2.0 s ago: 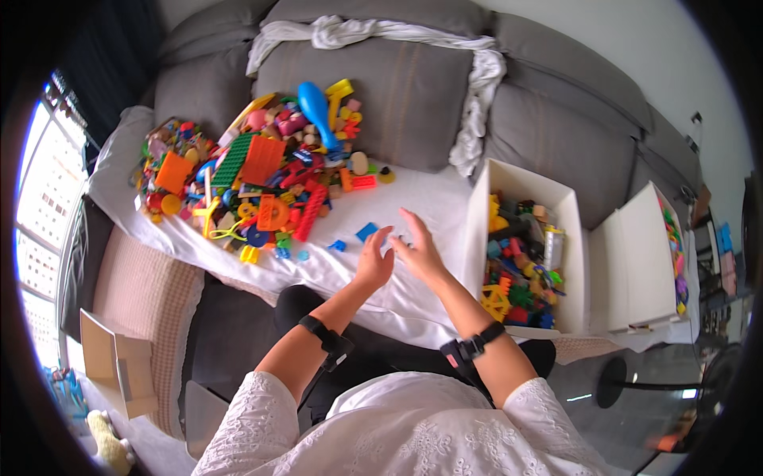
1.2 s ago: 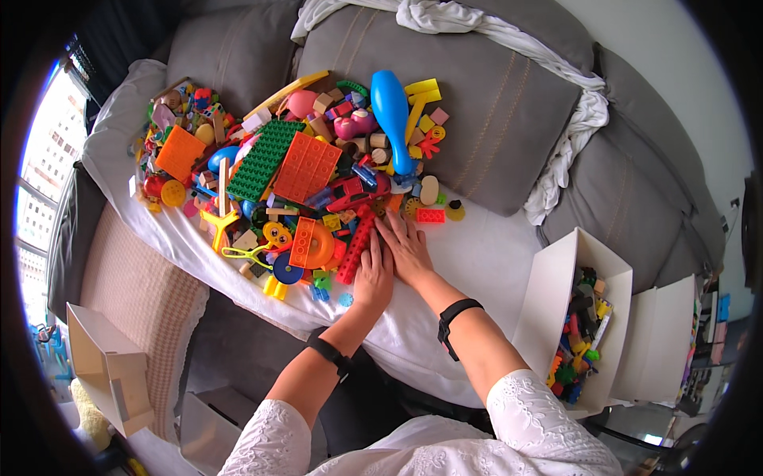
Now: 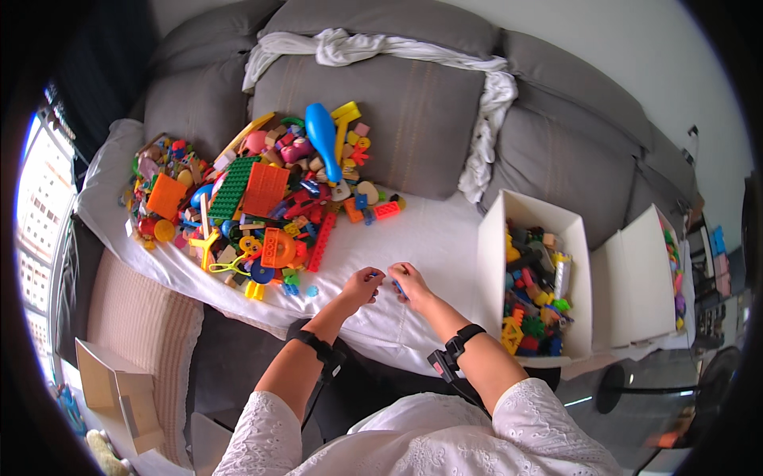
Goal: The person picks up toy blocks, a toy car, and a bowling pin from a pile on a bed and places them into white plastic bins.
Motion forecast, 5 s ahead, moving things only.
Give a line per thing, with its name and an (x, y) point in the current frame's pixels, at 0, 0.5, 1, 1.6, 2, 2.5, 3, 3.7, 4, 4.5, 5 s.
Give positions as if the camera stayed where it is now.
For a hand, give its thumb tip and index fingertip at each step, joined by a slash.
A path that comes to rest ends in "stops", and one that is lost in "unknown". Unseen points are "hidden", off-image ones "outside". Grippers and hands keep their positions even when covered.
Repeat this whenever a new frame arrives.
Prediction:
short red brick: (386, 211) (386, 211) (386, 211) (383, 214) (406, 268) (405, 284) (403, 298) (444, 300) (533, 278) (523, 308) (523, 308)
orange brick: (354, 211) (354, 211) (354, 211) (348, 203) (382, 247) (386, 286) (376, 292) (411, 280) (521, 277) hidden hidden
flat blue square block: (397, 287) (521, 304) (521, 304) (521, 304) (521, 304) (521, 304) (521, 304) (521, 304) hidden hidden hidden
translucent yellow disc: (398, 202) (398, 202) (398, 202) (398, 239) (399, 262) (399, 289) (387, 292) (414, 289) (395, 296) stops
left hand: (383, 275)/(383, 278) (500, 268)/(501, 243) (378, 257)/(363, 226) (383, 237)/(366, 205) (399, 279)/(399, 254) (387, 295)/(388, 267) (377, 295)/(376, 273) (394, 260)/(401, 258) (497, 257)/(498, 244) (393, 285)/(379, 266) (396, 284)/(396, 269)
right hand: (388, 268)/(395, 264) (511, 255)/(514, 244) (379, 249)/(395, 222) (375, 216)/(381, 204) (403, 262)/(410, 252) (392, 296)/(414, 271) (397, 304)/(405, 286) (421, 293)/(428, 288) (507, 274)/(517, 262) (397, 281)/(409, 248) (411, 275)/(417, 263)

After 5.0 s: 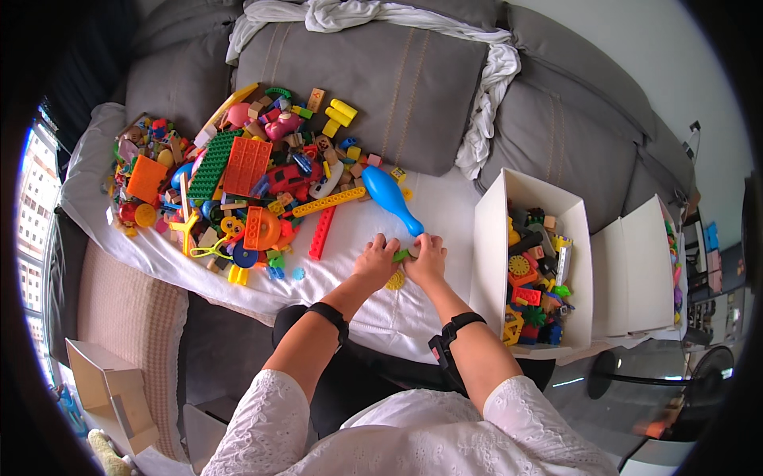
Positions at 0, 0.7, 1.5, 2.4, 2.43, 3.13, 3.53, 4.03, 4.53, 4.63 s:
blue bowling pin: (390, 198) (355, 190) (398, 172) stops
translucent yellow disc: (395, 280) (395, 280) (395, 280) (395, 280) (395, 280) (387, 300) (380, 283) (379, 276) hidden hidden
translucent green block: (402, 255) (374, 199) (375, 213) (390, 266) (391, 269) (382, 290) (375, 276) (376, 268) (587, 343) (587, 343)
small yellow cube: hidden (400, 174) hidden (427, 256) (436, 258) stops
left hand: (394, 265)/(394, 248) (390, 244)/(385, 219) (381, 236)/(378, 222) (384, 266)/(383, 253) (385, 268)/(383, 255) (376, 281)/(367, 271) (371, 268)/(362, 261) (369, 266)/(365, 259) (502, 271)/(505, 237) (484, 272)/(486, 239)
right hand: (410, 255)/(417, 243) (374, 209)/(375, 177) (390, 208)/(401, 178) (407, 275)/(413, 254) (406, 276)/(413, 256) (393, 289)/(402, 288) (399, 271)/(413, 248) (383, 254)/(393, 249) (539, 250)/(540, 238) (526, 259)/(533, 244)

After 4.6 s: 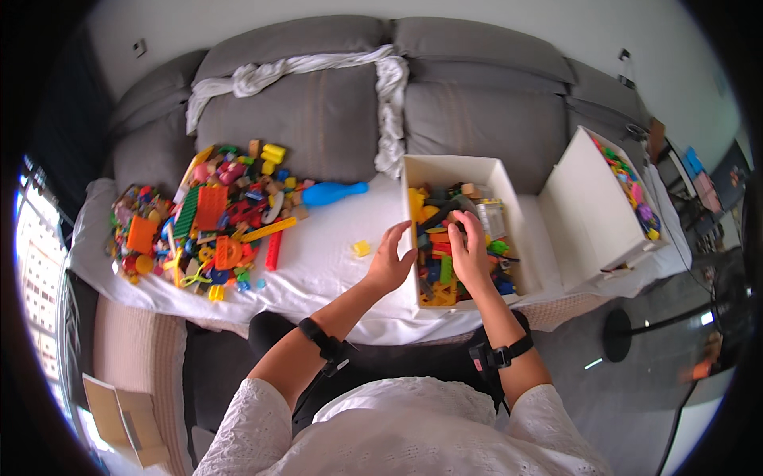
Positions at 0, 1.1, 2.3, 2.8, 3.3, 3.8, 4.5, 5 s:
long red brick: (274, 249) (274, 249) (274, 249) (274, 249) (274, 249) (274, 249) (324, 232) (366, 236)
long yellow bar with holes: (268, 230) (283, 236) (319, 225) (355, 229) (435, 190) (457, 200) stops
small yellow cube: (361, 249) hidden (351, 251) (399, 245) hidden hidden hidden hidden
orange brick with ring: (228, 252) (228, 252) (228, 252) (228, 252) (228, 252) (228, 252) (263, 258) (283, 275)
yellow cartoon face toy: (210, 255) (210, 255) (210, 255) (210, 255) (210, 255) (210, 255) (210, 255) (235, 259)
left hand: (414, 253)/(407, 224) (290, 257)/(282, 254) (330, 247)/(318, 244) (371, 238)/(376, 241) (429, 218)/(416, 194) (300, 281)/(272, 257) (296, 273)/(270, 250) (294, 280)/(278, 250)
right hand: (446, 229)/(452, 215) (316, 242)/(304, 227) (344, 259)/(347, 245) (384, 241)/(388, 232) (461, 215)/(465, 202) (309, 279)/(310, 252) (314, 274)/(307, 253) (307, 290)/(288, 255)

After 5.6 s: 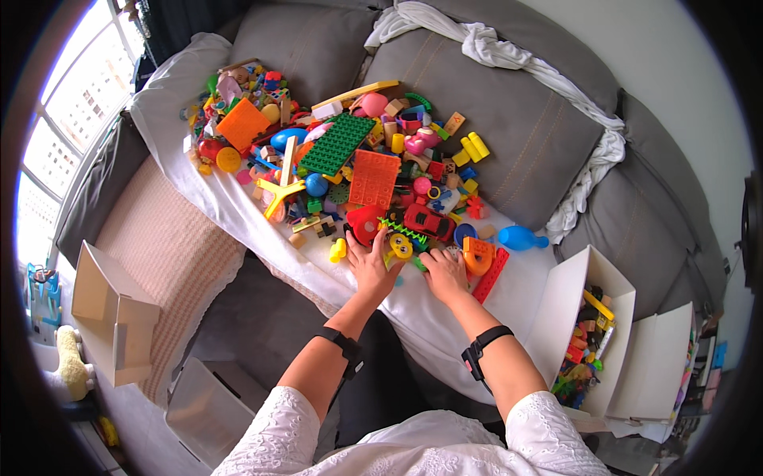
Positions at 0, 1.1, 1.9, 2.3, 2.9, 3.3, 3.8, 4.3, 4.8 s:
yellow cartoon face toy: (401, 246) (465, 262) stops
left hand: (399, 263)/(384, 227) (433, 296)/(444, 265) (442, 298)/(448, 283) (467, 293)/(460, 284) (561, 288)/(568, 257) (446, 279)/(452, 254) (434, 309)/(451, 277) (439, 306)/(456, 290) (441, 302)/(452, 292)
right hand: (428, 272)/(423, 258) (467, 307)/(465, 294) (474, 302)/(477, 297) (485, 302)/(488, 297) (576, 300)/(589, 286) (473, 298)/(495, 274) (446, 309)/(454, 287) (452, 311)/(449, 299) (460, 311)/(462, 303)

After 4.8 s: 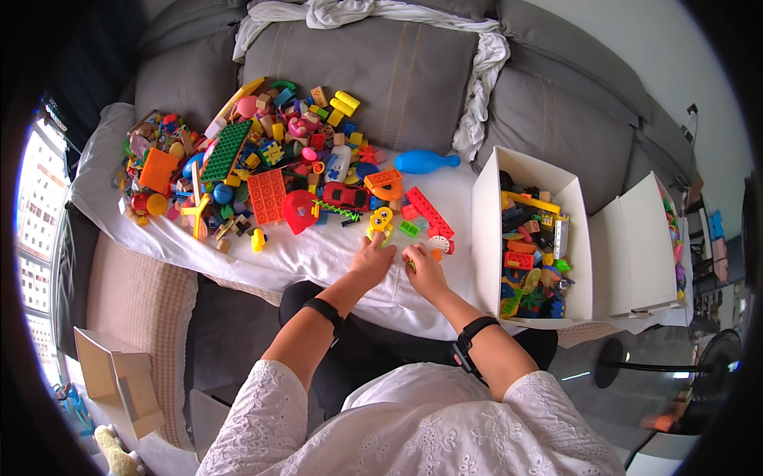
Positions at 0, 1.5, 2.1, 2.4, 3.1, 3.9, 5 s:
white perforated disc: (439, 245) (431, 237) (539, 227) stops
left hand: (388, 264)/(395, 251) (397, 237)/(393, 230) (501, 232)/(517, 202) (495, 243)/(521, 223) (426, 223)/(440, 209) (416, 233)/(429, 207) (402, 234)/(408, 222)
right hand: (407, 267)/(405, 258) (419, 239)/(426, 234) (525, 243)/(542, 222) (503, 253)/(514, 236) (468, 253)/(476, 228) (423, 235)/(435, 214) (416, 222)/(425, 210)

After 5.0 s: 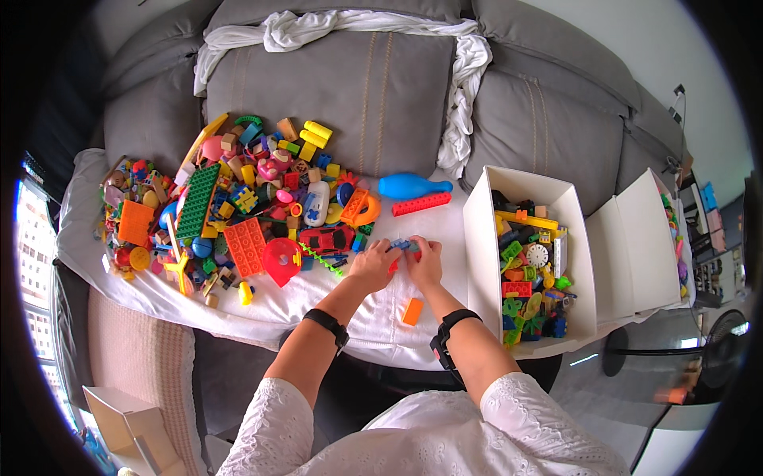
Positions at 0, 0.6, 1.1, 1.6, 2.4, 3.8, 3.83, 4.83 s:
orange brick with ring: (360, 208) (360, 208) (360, 208) (360, 208) (360, 208) (360, 208) (360, 208) (375, 212)
yellow cartoon face toy: (370, 260) (370, 260) (370, 260) (370, 260) (350, 283) (522, 296) (519, 300) (537, 319)
green zigzag piece: (321, 259) (321, 259) (321, 259) (321, 259) (322, 263) (529, 265) (533, 275) (553, 286)
left hand: (393, 268)/(397, 256) (390, 255)/(384, 242) (516, 300)/(525, 280) (382, 289)/(377, 259) (357, 291)/(345, 265) (505, 288)/(519, 271) (501, 286)/(513, 270) (357, 258)/(364, 245)
right hand: (406, 252)/(414, 238) (396, 260)/(395, 252) (536, 276)/(531, 264) (410, 291)/(413, 264) (377, 268)/(377, 244) (528, 277)/(543, 262) (521, 280)/(535, 263) (381, 232)/(387, 211)

